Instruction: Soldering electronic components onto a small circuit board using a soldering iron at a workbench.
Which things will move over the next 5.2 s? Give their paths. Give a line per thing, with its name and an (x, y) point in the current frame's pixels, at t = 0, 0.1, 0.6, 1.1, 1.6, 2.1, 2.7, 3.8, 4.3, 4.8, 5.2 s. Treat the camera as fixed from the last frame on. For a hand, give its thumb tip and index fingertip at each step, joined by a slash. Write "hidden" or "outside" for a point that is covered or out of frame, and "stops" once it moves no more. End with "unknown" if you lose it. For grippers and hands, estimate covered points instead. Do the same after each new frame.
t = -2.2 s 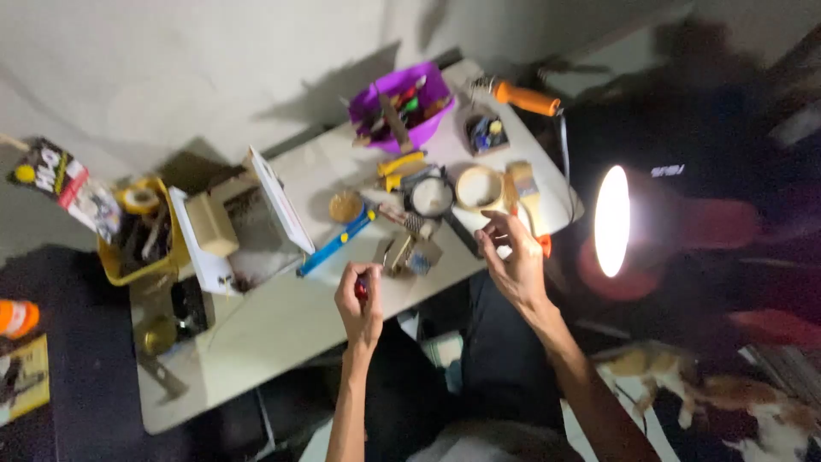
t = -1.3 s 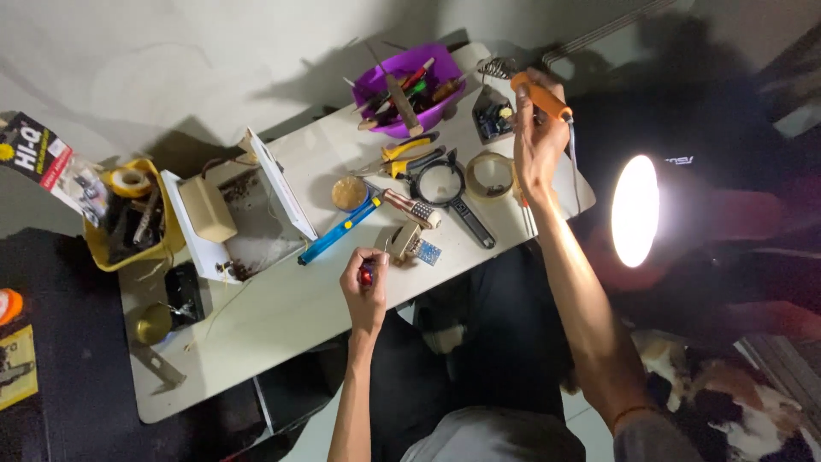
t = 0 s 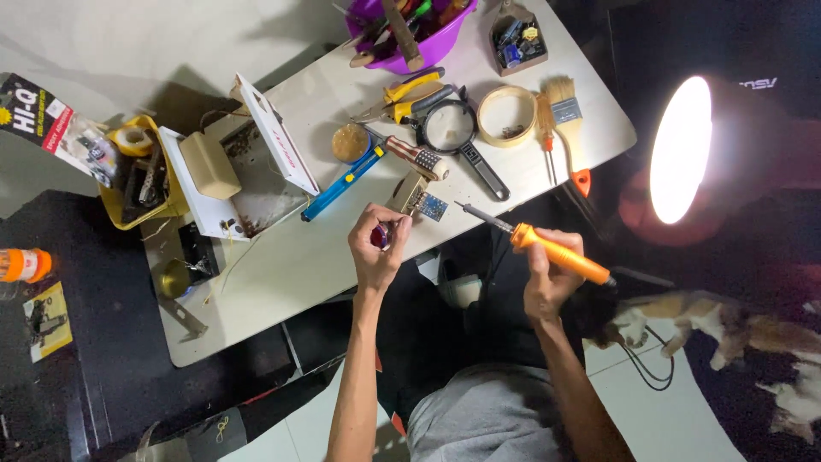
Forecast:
orange soldering iron: (544, 246) (533, 262) (508, 276) (503, 276) stops
red and purple solder wire spool: (381, 236) (387, 234) (391, 229) (393, 229) (394, 230) stops
left hand: (408, 217)/(405, 222) (409, 214)/(407, 217) (414, 212)/(410, 211) (416, 212)/(416, 212) stops
right hand: (535, 239)/(540, 231) (526, 254)/(532, 249) (497, 271)/(509, 263) (489, 274)/(500, 264) (489, 272)/(500, 262) stops

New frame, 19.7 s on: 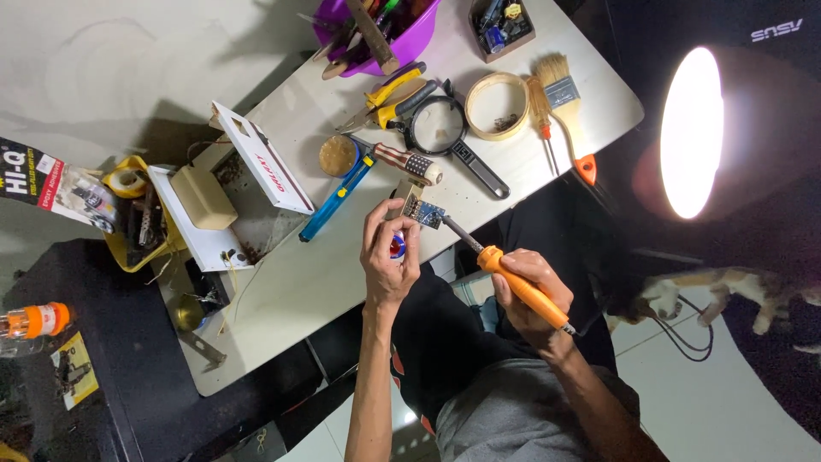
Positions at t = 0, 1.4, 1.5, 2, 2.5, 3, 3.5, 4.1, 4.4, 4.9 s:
orange soldering iron: (509, 275) (507, 276) (507, 276) (508, 274) (507, 276) (498, 282) (496, 283) (517, 261) (448, 183) (356, 160)
red and purple solder wire spool: (398, 245) (398, 246) (398, 245) (398, 245) (398, 245) (398, 243) (399, 244) (395, 252) (380, 258) (374, 255)
small blue circuit board: (430, 214) (430, 215) (430, 214) (430, 214) (430, 215) (431, 213) (431, 212) (424, 217) (406, 226) (400, 227)
left hand: (415, 225)/(416, 225) (416, 224)/(415, 225) (415, 225)/(416, 225) (415, 225)/(417, 225) (416, 225)/(417, 225) (416, 223)/(418, 222) (416, 223)/(418, 223) (410, 230)/(410, 229) (389, 234)/(393, 235) (387, 235)/(385, 238)
right hand: (494, 274)/(504, 261) (491, 275)/(501, 262) (491, 274)/(500, 261) (492, 275)/(502, 261) (489, 275)/(498, 262) (485, 288)/(484, 271) (491, 290)/(484, 277) (506, 260)/(512, 243) (437, 188)/(435, 166) (337, 169)/(339, 148)

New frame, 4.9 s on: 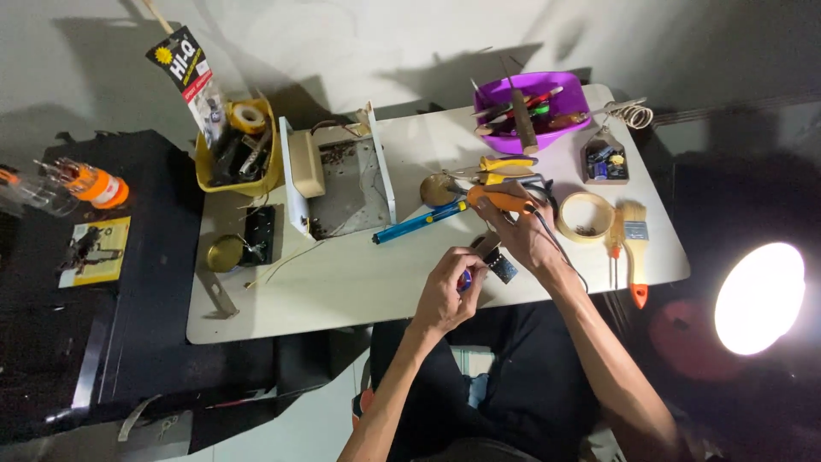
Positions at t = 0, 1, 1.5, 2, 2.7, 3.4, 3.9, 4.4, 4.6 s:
orange soldering iron: (493, 199) (573, 314) (565, 353) (559, 352) stops
right hand: (475, 198)/(481, 184) (559, 302)/(573, 299) (552, 337)/(569, 340) (546, 341)/(563, 340) stops

